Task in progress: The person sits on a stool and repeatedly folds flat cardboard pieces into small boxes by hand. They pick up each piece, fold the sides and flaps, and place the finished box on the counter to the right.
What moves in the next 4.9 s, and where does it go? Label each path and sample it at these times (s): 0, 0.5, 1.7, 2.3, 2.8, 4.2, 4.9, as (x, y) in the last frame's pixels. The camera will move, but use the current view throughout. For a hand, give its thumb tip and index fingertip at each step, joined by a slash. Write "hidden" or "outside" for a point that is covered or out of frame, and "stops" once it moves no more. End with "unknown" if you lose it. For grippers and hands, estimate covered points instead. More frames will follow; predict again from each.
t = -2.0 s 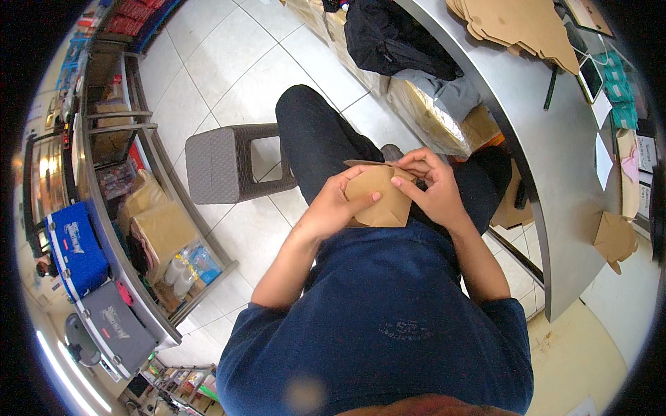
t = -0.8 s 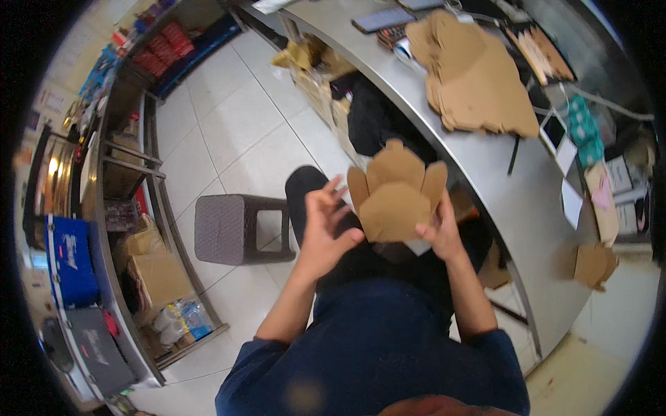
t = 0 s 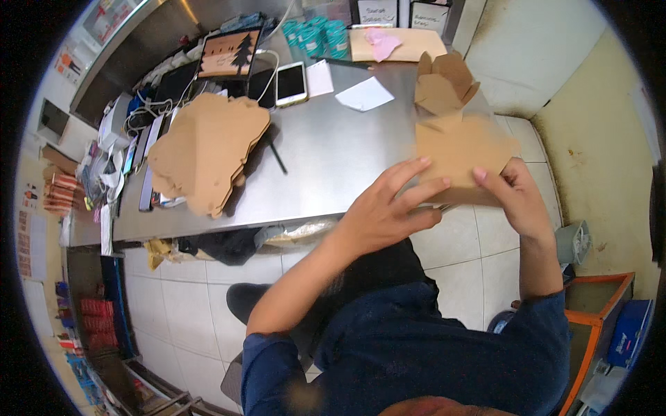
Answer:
brown cardboard box: (463, 158) (527, 104) (484, 101) (460, 109) (449, 83) (435, 86) (435, 86)
brown cardboard box: (444, 83) (444, 83) (456, 105) (441, 118) (442, 99) (432, 102) (432, 102)
brown cardboard box: (208, 149) (208, 149) (208, 149) (208, 149) (208, 146) (262, 310) (275, 309)
left hand: (424, 221)/(425, 198) (451, 133)/(407, 75) (458, 135)/(443, 72) (448, 152)/(421, 78) (243, 168)/(224, 156) (247, 347)/(233, 327) (267, 297)/(229, 285)
right hand: (481, 169)/(469, 176) (545, 89)/(543, 109) (501, 101)/(479, 97) (442, 140)/(421, 112) (444, 51)/(435, 52) (284, 273)/(261, 239) (253, 286)/(249, 281)

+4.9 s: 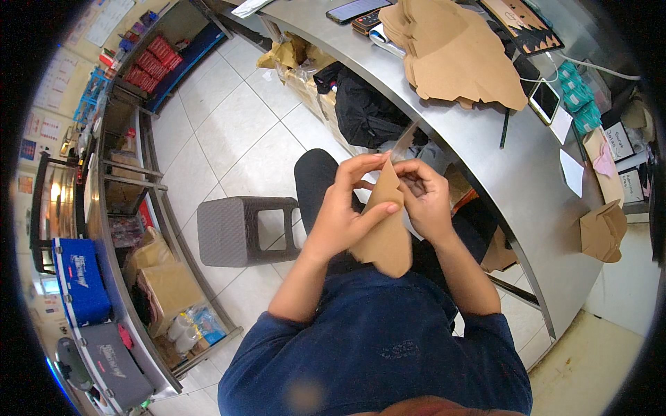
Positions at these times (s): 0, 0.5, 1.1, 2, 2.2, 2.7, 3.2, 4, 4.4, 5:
brown cardboard box: (385, 220) (388, 205) (374, 175) (373, 170) (392, 195) (379, 183) (371, 170) (377, 194) (389, 206) (390, 205)
left hand: (394, 205)/(376, 157) (386, 190)/(384, 170) (337, 154)/(321, 143) (377, 186)/(369, 163) (383, 191)/(380, 178) (363, 177)/(349, 156) (342, 168)/(329, 155) (383, 185)/(368, 165) (377, 177)/(380, 167) (376, 182)/(392, 179)
right hand: (389, 181)/(388, 174) (396, 197)/(394, 171) (397, 189)/(398, 184) (404, 186)/(403, 178) (399, 186)/(404, 171) (401, 197)/(404, 186) (395, 206)/(397, 197) (384, 194)/(388, 177) (416, 176)/(417, 170) (405, 182)/(416, 180)

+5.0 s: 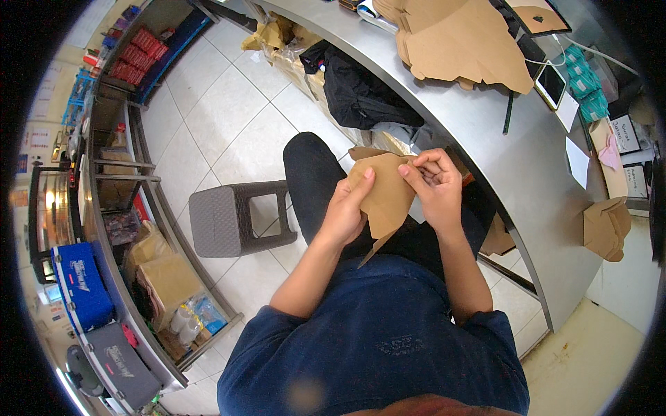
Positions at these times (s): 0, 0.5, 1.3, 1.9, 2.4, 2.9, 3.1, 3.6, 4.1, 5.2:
brown cardboard box: (383, 194) (376, 195) (369, 172) (369, 167) (361, 183) (361, 178) (358, 184) (370, 192) (374, 205) (373, 180)
left hand: (368, 169)/(385, 165) (357, 172)/(374, 163) (345, 162)/(361, 156) (356, 168)/(373, 163) (350, 180)/(367, 167) (359, 184)/(373, 173) (362, 193)/(371, 180) (374, 225)/(391, 203) (367, 234)/(376, 205) (359, 181)/(374, 172)
right hand: (399, 169)/(411, 167) (396, 180)/(397, 175) (380, 207)/(389, 192) (393, 189)/(403, 189) (387, 196)/(396, 163) (394, 199)/(399, 173) (387, 202)/(401, 173) (398, 186)/(394, 172) (396, 204)/(398, 199) (388, 196)/(406, 172)

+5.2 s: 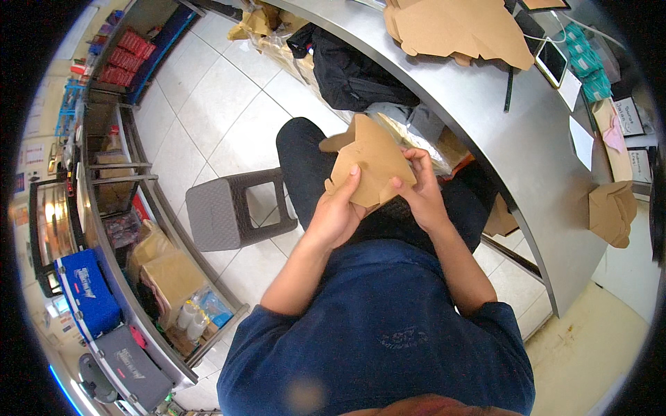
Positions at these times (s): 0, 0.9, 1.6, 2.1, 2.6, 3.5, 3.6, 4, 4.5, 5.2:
brown cardboard box: (368, 163) (375, 184) (370, 205) (369, 210) (366, 212) (376, 174) (380, 171) (440, 177) (642, 231) (631, 227)
left hand: (353, 166)/(369, 155) (363, 176)/(373, 172) (369, 196)/(371, 185) (373, 203)/(377, 190) (368, 207)/(373, 195) (375, 209)/(360, 179) (376, 209)/(361, 171) (378, 228)/(374, 169) (414, 234)/(421, 206) (424, 244)/(440, 215)
right hand: (385, 180)/(403, 154) (396, 165)/(406, 159) (381, 202)/(391, 193) (383, 195)/(392, 190) (383, 202)/(385, 199) (389, 191)/(400, 158) (392, 192)/(400, 157) (429, 223)/(484, 164) unknown

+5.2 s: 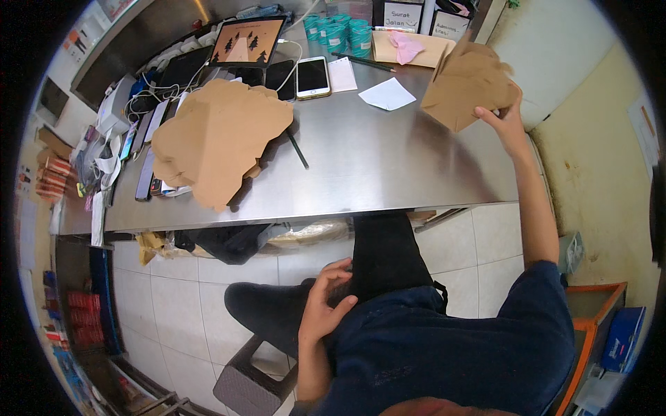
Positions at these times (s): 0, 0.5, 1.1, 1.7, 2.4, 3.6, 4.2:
brown cardboard box: (461, 92) (334, 244) (366, 264) (458, 119) (466, 107) stops
brown cardboard box: (450, 103) (311, 260) (343, 273) (445, 128) (456, 119) (457, 124) (457, 124)
brown cardboard box: (481, 77) (368, 227) (393, 255) (478, 110) (478, 96) stops
brown die-cut cardboard sheet: (221, 138) (221, 138) (221, 138) (221, 138) (213, 127) (269, 294) (308, 286)
left hand: (358, 298)/(347, 271) (298, 272)/(275, 231) (349, 275)/(323, 234) (273, 200)/(253, 182) (239, 149)/(227, 151) (248, 293)/(197, 281) (276, 274)/(268, 270)
right hand: (473, 109)/(496, 81) (408, 223)/(391, 189) (355, 284)/(332, 272) (462, 155)/(447, 148) (495, 83)/(488, 72) (298, 263)/(296, 256) (284, 268)/(276, 261)

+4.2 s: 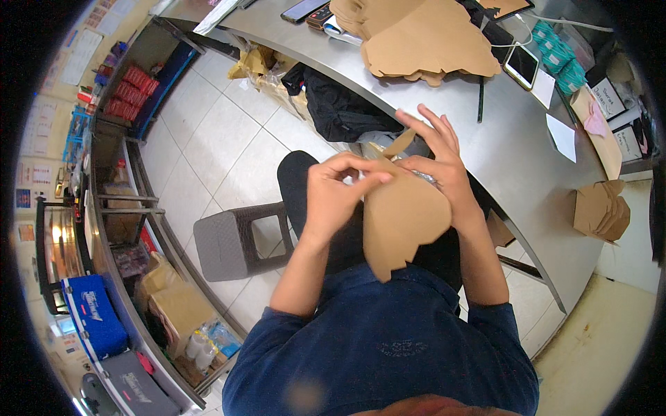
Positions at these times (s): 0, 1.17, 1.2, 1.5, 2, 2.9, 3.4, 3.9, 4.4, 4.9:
brown die-cut cardboard sheet: (402, 211) (389, 196) (383, 188) (372, 181) (380, 186) (370, 170) (373, 174) (371, 201) stops
left hand: (382, 176)/(377, 166) (358, 185)/(352, 173) (349, 178)/(342, 166) (345, 175)/(332, 163) (348, 176)/(346, 169) (340, 175)/(345, 177) (353, 198)/(356, 204) (371, 195)/(370, 183) (375, 194)/(378, 185) (371, 198)/(373, 185)
right hand: (398, 178)/(396, 165) (392, 192)/(405, 175) (391, 191)/(407, 174) (394, 198)/(397, 197) (392, 189)/(399, 183) (396, 206)/(405, 190) (402, 181)/(398, 165) (398, 177)/(405, 173) (389, 182)/(400, 175) (391, 189)/(391, 181)

